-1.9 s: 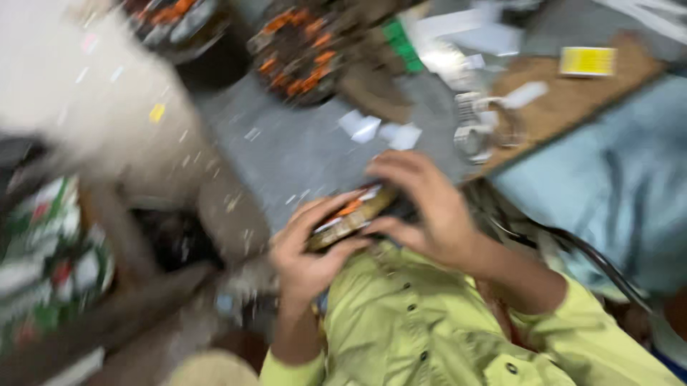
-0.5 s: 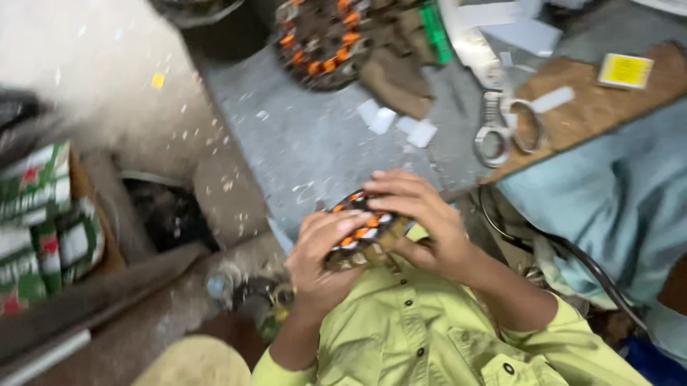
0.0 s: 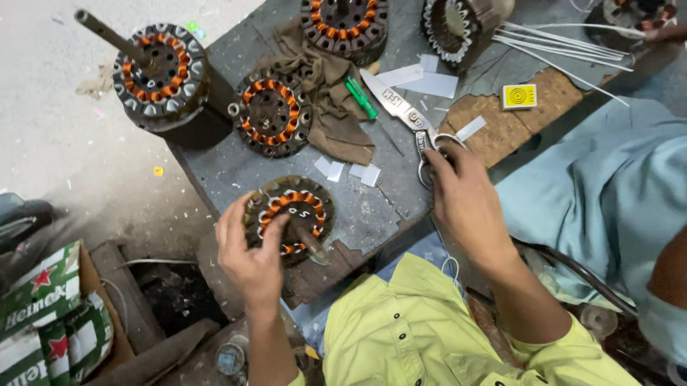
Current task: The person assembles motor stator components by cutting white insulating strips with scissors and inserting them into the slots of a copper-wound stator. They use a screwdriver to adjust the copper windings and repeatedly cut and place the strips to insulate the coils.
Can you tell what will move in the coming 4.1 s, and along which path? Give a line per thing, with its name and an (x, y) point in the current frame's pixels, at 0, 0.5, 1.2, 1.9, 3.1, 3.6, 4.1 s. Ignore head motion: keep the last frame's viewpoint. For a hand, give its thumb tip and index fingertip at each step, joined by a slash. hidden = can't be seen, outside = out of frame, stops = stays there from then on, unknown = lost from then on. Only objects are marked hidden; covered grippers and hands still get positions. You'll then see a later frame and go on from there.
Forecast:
copper-wound stator with shaft: (291, 220) (282, 209) stops
large metal scissors: (419, 123) (497, 145) (511, 151) (522, 153) hidden hidden (435, 162)
large white insulating sheet: outside outside outside outside outside outside (14, 379)
left hand: (281, 217)/(250, 197) (294, 250)/(287, 253) (480, 207)/(466, 159) (498, 188)/(480, 127) outside outside outside
right hand: (434, 179)/(429, 148) (498, 187)/(513, 138) (493, 188)/(521, 152) (501, 192)/(531, 158) unknown

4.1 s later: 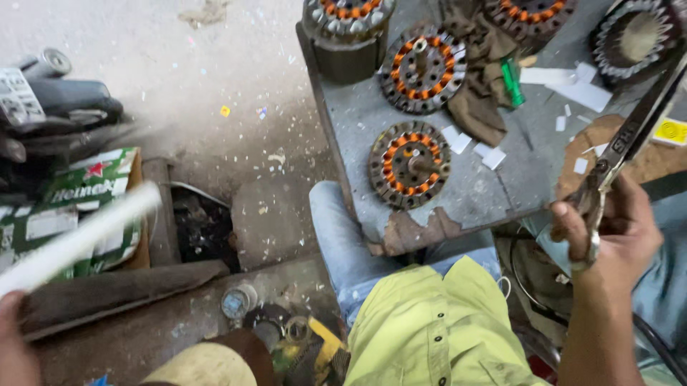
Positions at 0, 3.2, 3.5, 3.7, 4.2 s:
large metal scissors: (612, 161) hidden hidden hidden (665, 253)
large white insulating sheet: (75, 242) hidden (553, 113) (553, 125) (546, 161)
left hand: (50, 280)/(13, 283) (477, 252)/(477, 239) (480, 234)/(492, 239) (486, 236)/(496, 240) (484, 253)/(486, 246)

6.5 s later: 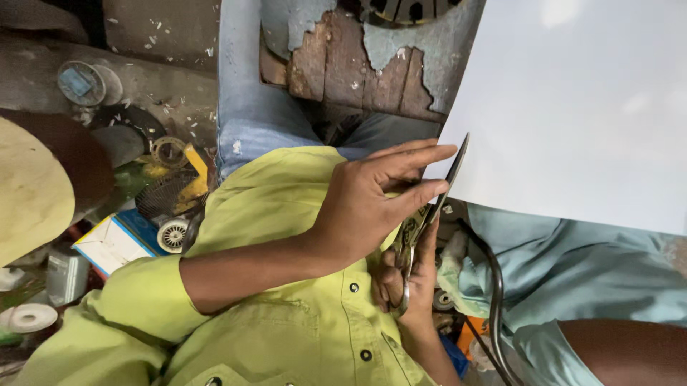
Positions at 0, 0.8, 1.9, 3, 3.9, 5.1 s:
large metal scissors: (424, 220) (436, 207) (423, 173) (425, 155) (455, 153) (460, 145)
large white insulating sheet: (574, 113) (588, 101) (581, 109) (603, 63) (650, 46) (650, 64)
long white insulating strip: hidden hidden (417, 220) (417, 226) (430, 234) (438, 216)
left hand: (440, 188)/(450, 146) (435, 211)/(454, 135) (427, 196)/(440, 128) (431, 181)/(443, 109) (442, 180)/(483, 69) (450, 167)/(494, 57)
right hand: (383, 271)/(436, 219) (389, 263)/(438, 206) (370, 258)/(418, 196) (373, 239)/(417, 187) (413, 220)/(438, 183) (405, 217)/(449, 169)

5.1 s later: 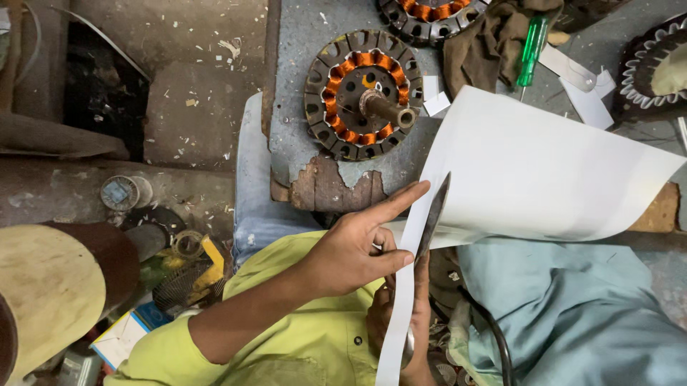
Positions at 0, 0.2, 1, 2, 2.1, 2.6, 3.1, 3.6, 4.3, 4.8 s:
large metal scissors: (427, 234) (428, 228) (422, 229) (408, 217) (410, 216) (415, 214) (426, 232) (534, 126) (535, 132) (535, 132)
large white insulating sheet: (542, 172) (543, 173) (536, 196) (523, 216) (522, 215) (516, 212) (505, 238) (505, 238) (374, 249) (367, 257)
long white insulating strip: (401, 300) (402, 297) (408, 290) (411, 274) (410, 273) (404, 263) (399, 263) (381, 287) hidden hidden
left hand: (406, 262)/(422, 184) (407, 261)/(425, 183) (410, 260)/(428, 181) (412, 257)/(423, 184) (412, 256)/(424, 182) (426, 245)/(419, 226) (401, 236)/(395, 225) (369, 269)/(382, 260) (321, 219)/(333, 215) (338, 230)/(345, 212)
right hand: (390, 299)/(423, 253) (388, 297)/(421, 254) (380, 295)/(418, 252) (366, 295)/(405, 246) (366, 296)/(406, 244) (363, 297)/(407, 247) (400, 279)/(445, 238) (549, 193)/(581, 144) (369, 282)/(378, 245) (352, 301)/(342, 255)

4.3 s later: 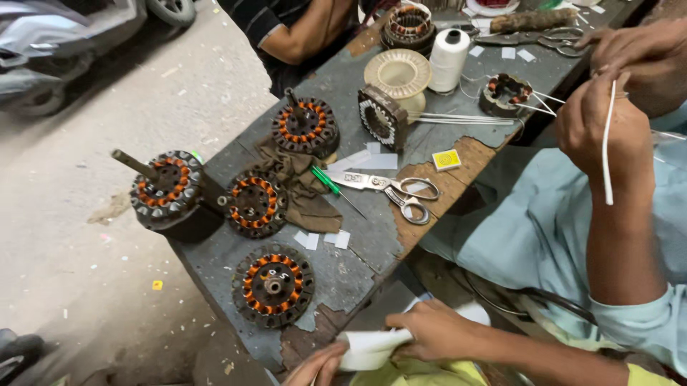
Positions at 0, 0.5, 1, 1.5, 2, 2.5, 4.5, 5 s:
large white insulating sheet: (397, 335) (408, 344) (430, 331) (392, 371) (389, 356) (388, 361) outside outside
left hand: (342, 356)/(348, 344) (368, 349)/(360, 332) outside outside outside outside/(385, 382) outside outside
right hand: (406, 361)/(389, 331) outside/(384, 363) (396, 379)/(371, 360) outside/(394, 375) (390, 371)/(376, 356) (392, 380)/(379, 356) unknown

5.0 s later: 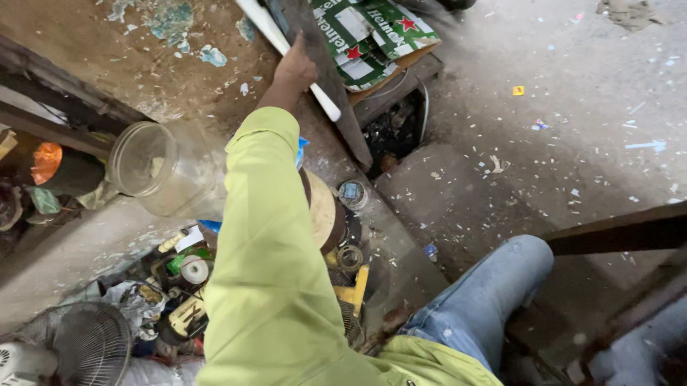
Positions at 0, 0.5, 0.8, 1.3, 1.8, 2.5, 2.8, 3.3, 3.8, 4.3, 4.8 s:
large white insulating sheet: (292, 56) (269, 34) hidden hidden hidden hidden hidden hidden (521, 247) stops
long white insulating strip: hidden hidden outside outside outside outside (571, 377) outside outside outside outside
left hand: (316, 79)/(310, 68) (298, 76)/(310, 55) (385, 123)/(390, 104) outside outside (455, 279)/(454, 265) (450, 288)/(451, 276) outside outside outside outside

